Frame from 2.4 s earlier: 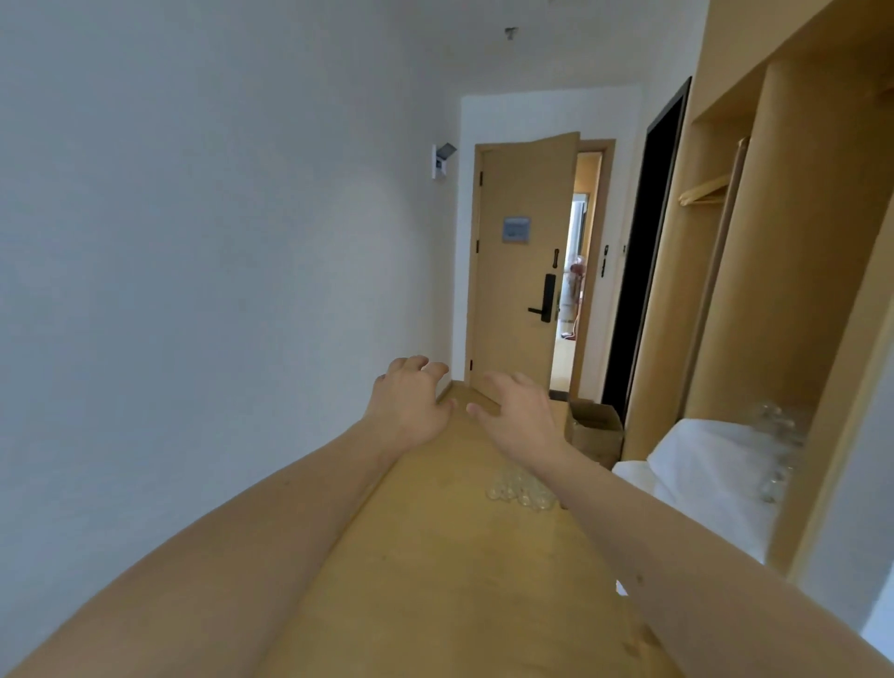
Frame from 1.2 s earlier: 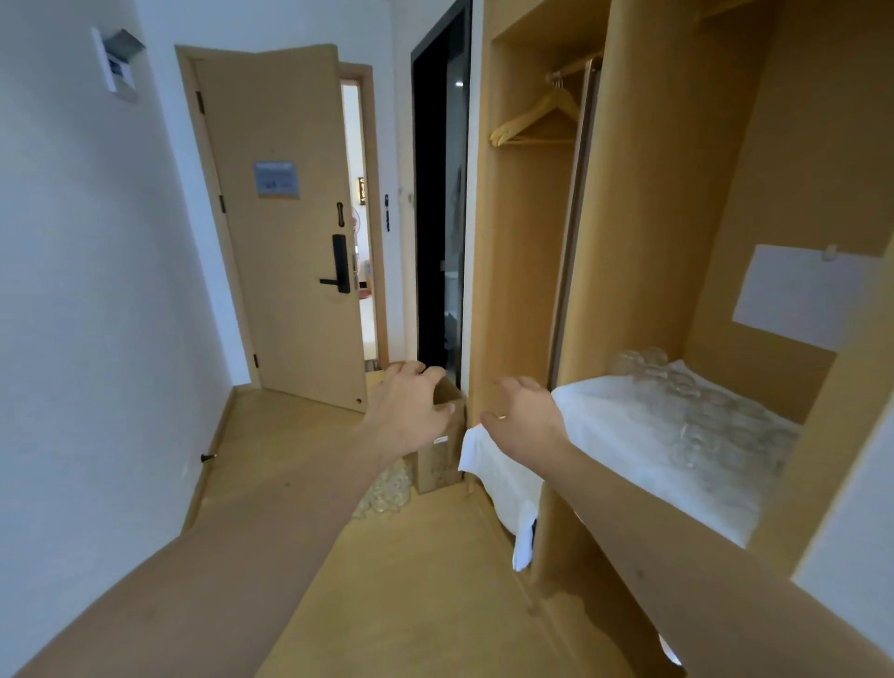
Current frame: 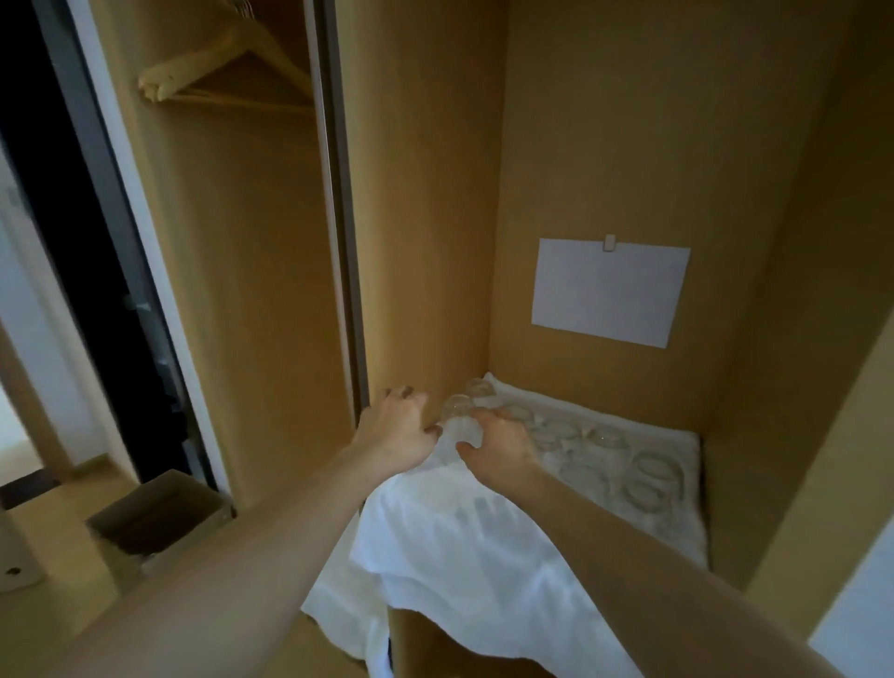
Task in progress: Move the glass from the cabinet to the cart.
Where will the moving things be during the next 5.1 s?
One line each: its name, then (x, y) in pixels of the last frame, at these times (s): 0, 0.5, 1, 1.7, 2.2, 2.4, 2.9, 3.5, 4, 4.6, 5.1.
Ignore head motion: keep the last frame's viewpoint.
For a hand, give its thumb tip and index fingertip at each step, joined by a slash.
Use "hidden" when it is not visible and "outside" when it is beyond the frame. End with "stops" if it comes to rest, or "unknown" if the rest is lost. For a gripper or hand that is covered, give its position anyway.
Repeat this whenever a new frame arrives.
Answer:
tall clear glass tumbler: (479, 397) (479, 397) (479, 397) (479, 397) (482, 387) (478, 352) (492, 271) (515, 275) (538, 338) outside hidden
dimpled glass mug with handle: (514, 422) (514, 422) (514, 422) (513, 411) (513, 404) (523, 380) (570, 314) (587, 315) (657, 391) hidden hidden
left hand: (440, 423)/(427, 394) (449, 389)/(444, 381) (468, 385)/(469, 373) (493, 412)/(497, 378) (483, 404)/(494, 375) (480, 369)/(487, 347) (520, 281)/(490, 262) (525, 283)/(521, 288) (561, 360)/(569, 353) outside unknown
right hand: (459, 443)/(465, 413) (473, 414)/(483, 404) (494, 395)/(513, 380) (492, 423)/(511, 407) (493, 418)/(510, 400) (502, 383)/(522, 369) (574, 299)/(591, 311) (595, 305)/(594, 305) (634, 379)/(642, 384) unknown

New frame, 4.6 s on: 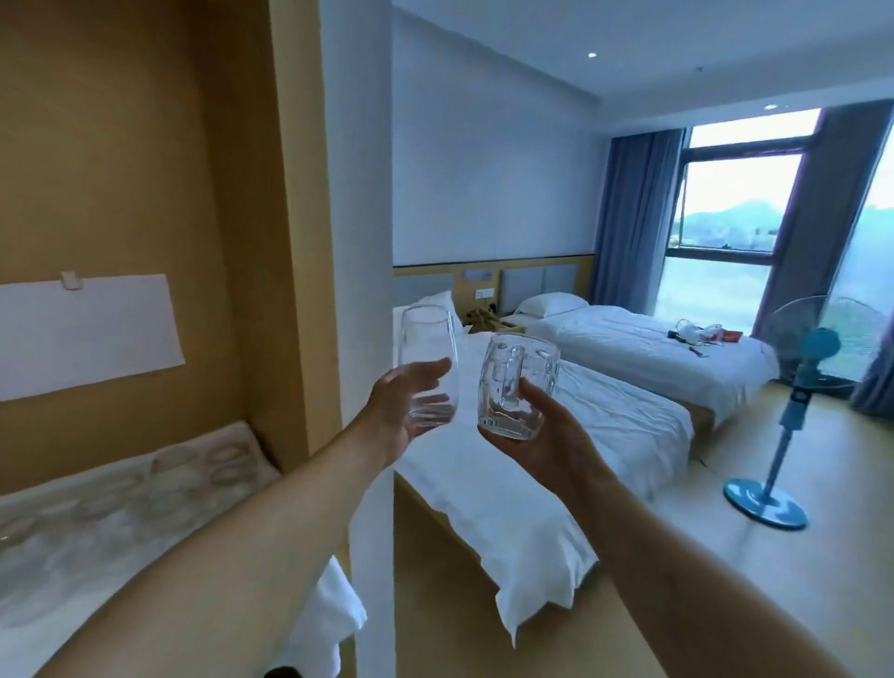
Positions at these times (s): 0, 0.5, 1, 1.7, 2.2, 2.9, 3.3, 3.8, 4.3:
tall clear glass tumbler: (427, 365) (654, 378) (745, 390) (821, 418) outside outside outside outside outside
dimpled glass mug with handle: (517, 384) (742, 414) (829, 429) (891, 463) outside outside outside outside outside
left hand: (455, 361)/(441, 369) (688, 383)/(658, 383) (768, 390)/(763, 403) (847, 415)/(835, 427) outside outside outside outside outside
right hand: (509, 390)/(493, 382) (740, 414)/(711, 405) (823, 416)/(813, 415) (879, 446)/(880, 447) outside outside outside outside outside

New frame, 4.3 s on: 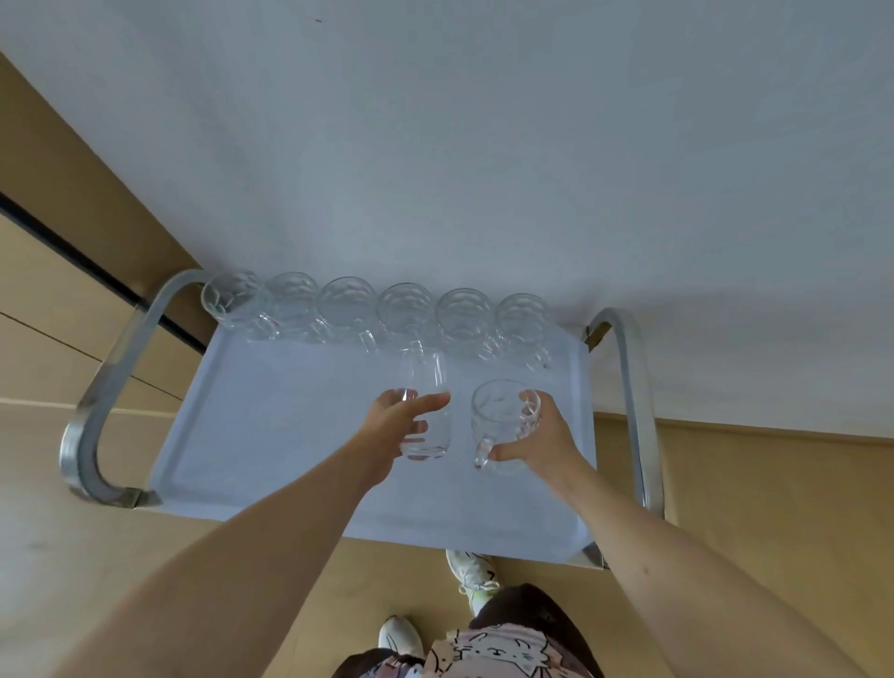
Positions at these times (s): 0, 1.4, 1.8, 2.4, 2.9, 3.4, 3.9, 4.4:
tall clear glass tumbler: (425, 405) (428, 392) (422, 387) (417, 387) (419, 390) (425, 387) (431, 391) (436, 387)
dimpled glass mug with handle: (504, 424) (550, 426) (572, 384) (581, 346) (575, 337) (571, 333) stops
left hand: (452, 396)/(427, 398) (452, 391)/(430, 383) (448, 384)/(423, 377) (442, 385)/(416, 377) (445, 386)/(417, 381) (448, 385)/(421, 379) (453, 390)/(428, 380) (462, 386)/(433, 374)
right hand: (481, 458)/(513, 401) (510, 438)/(559, 401) (548, 402)/(579, 366) (559, 374)/(573, 331) (560, 358)/(569, 316) (547, 354)/(567, 297) (552, 353)/(570, 294) (561, 360)/(581, 292)

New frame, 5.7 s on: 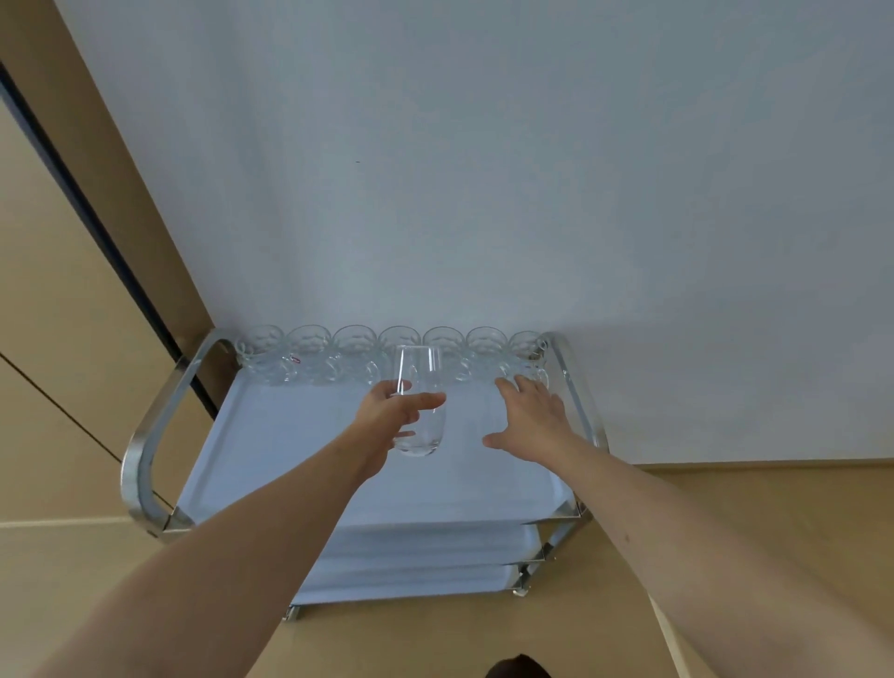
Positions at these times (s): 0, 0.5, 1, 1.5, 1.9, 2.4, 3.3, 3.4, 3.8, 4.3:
tall clear glass tumbler: (418, 400) (451, 467) (415, 597) (367, 599) (364, 570) (361, 519) (375, 493) (379, 486) (406, 424) (406, 416)
left hand: (446, 400)/(416, 387) (486, 468)/(441, 445) (457, 606)/(403, 571) (394, 607)/(360, 579) (386, 577)/(360, 553) (378, 529)/(356, 503) (390, 519)/(366, 491) stops
right hand: (483, 438)/(501, 378) (511, 489)/(523, 415) (484, 610)/(485, 528) (418, 613)/(426, 552) (402, 572)/(413, 529) (397, 519)/(407, 486) (372, 516)/(375, 476) (374, 508)/(380, 469) (389, 435)/(413, 412) (389, 427)/(414, 403)

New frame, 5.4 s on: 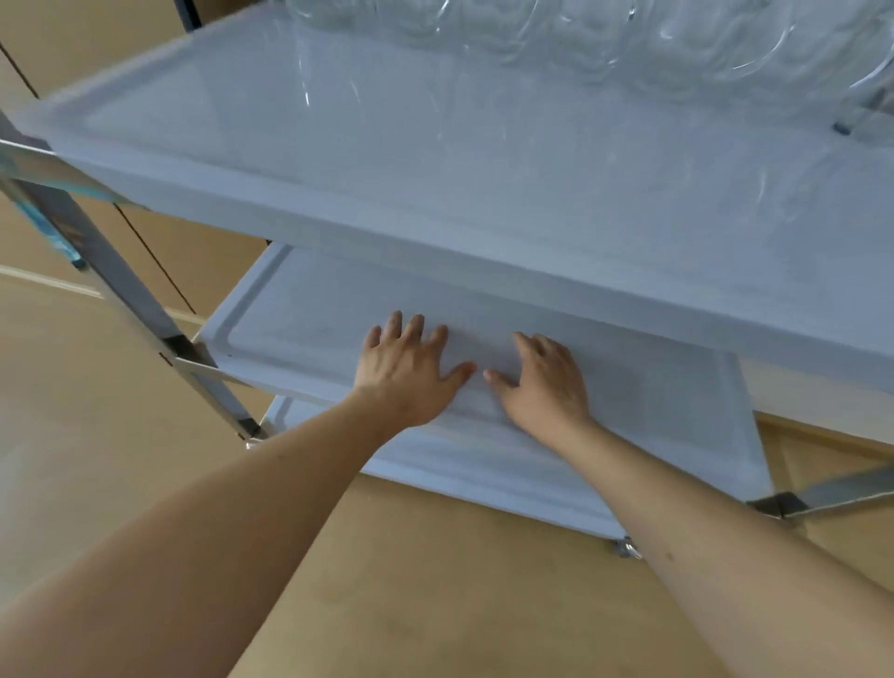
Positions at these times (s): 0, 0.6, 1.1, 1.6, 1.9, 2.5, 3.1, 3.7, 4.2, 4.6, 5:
left hand: (470, 362)/(438, 328) (589, 367)/(454, 273) unknown
right hand: (489, 366)/(518, 339) (715, 423)/(719, 327) unknown

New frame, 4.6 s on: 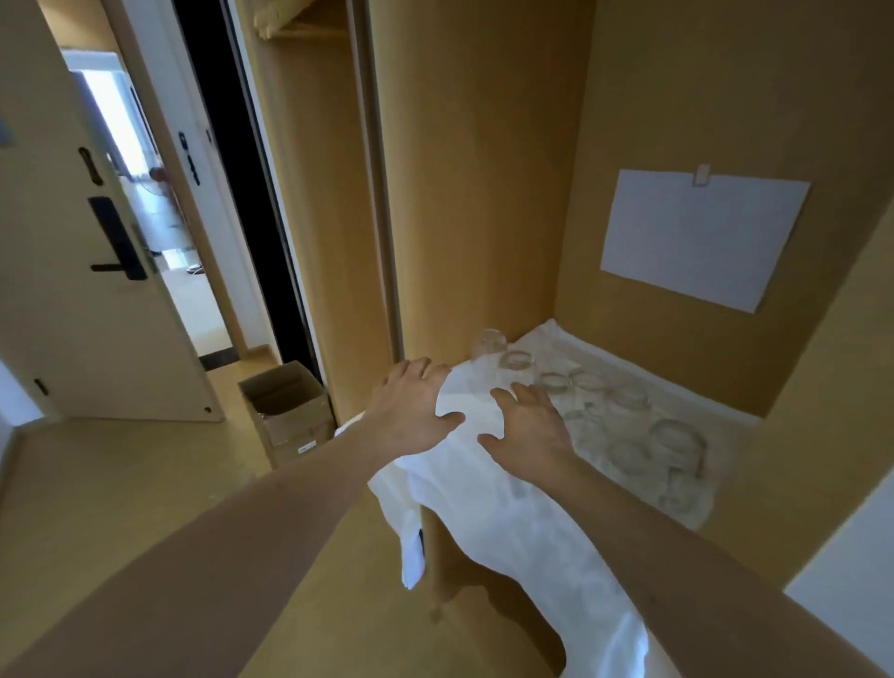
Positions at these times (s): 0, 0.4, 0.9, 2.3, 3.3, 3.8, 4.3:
dimpled glass mug with handle: (627, 408) (627, 408) (627, 408) (606, 415) (645, 274) (634, 248) (641, 245)
tall clear glass tumbler: (676, 445) (676, 445) hidden (623, 403) (691, 285) (692, 249) (671, 271)
left hand: (462, 410)/(448, 364) (495, 373)/(497, 337) (524, 350)/(538, 315) (582, 404)/(613, 388) (601, 241)/(605, 253) (602, 222)/(617, 244) (581, 218)/(609, 231)
right hand: (478, 431)/(497, 385) (505, 394)/(531, 361) (542, 377)/(581, 354) (604, 424)/(624, 387) (680, 279)/(688, 295) (664, 236)/(680, 259) (624, 281)/(663, 269)

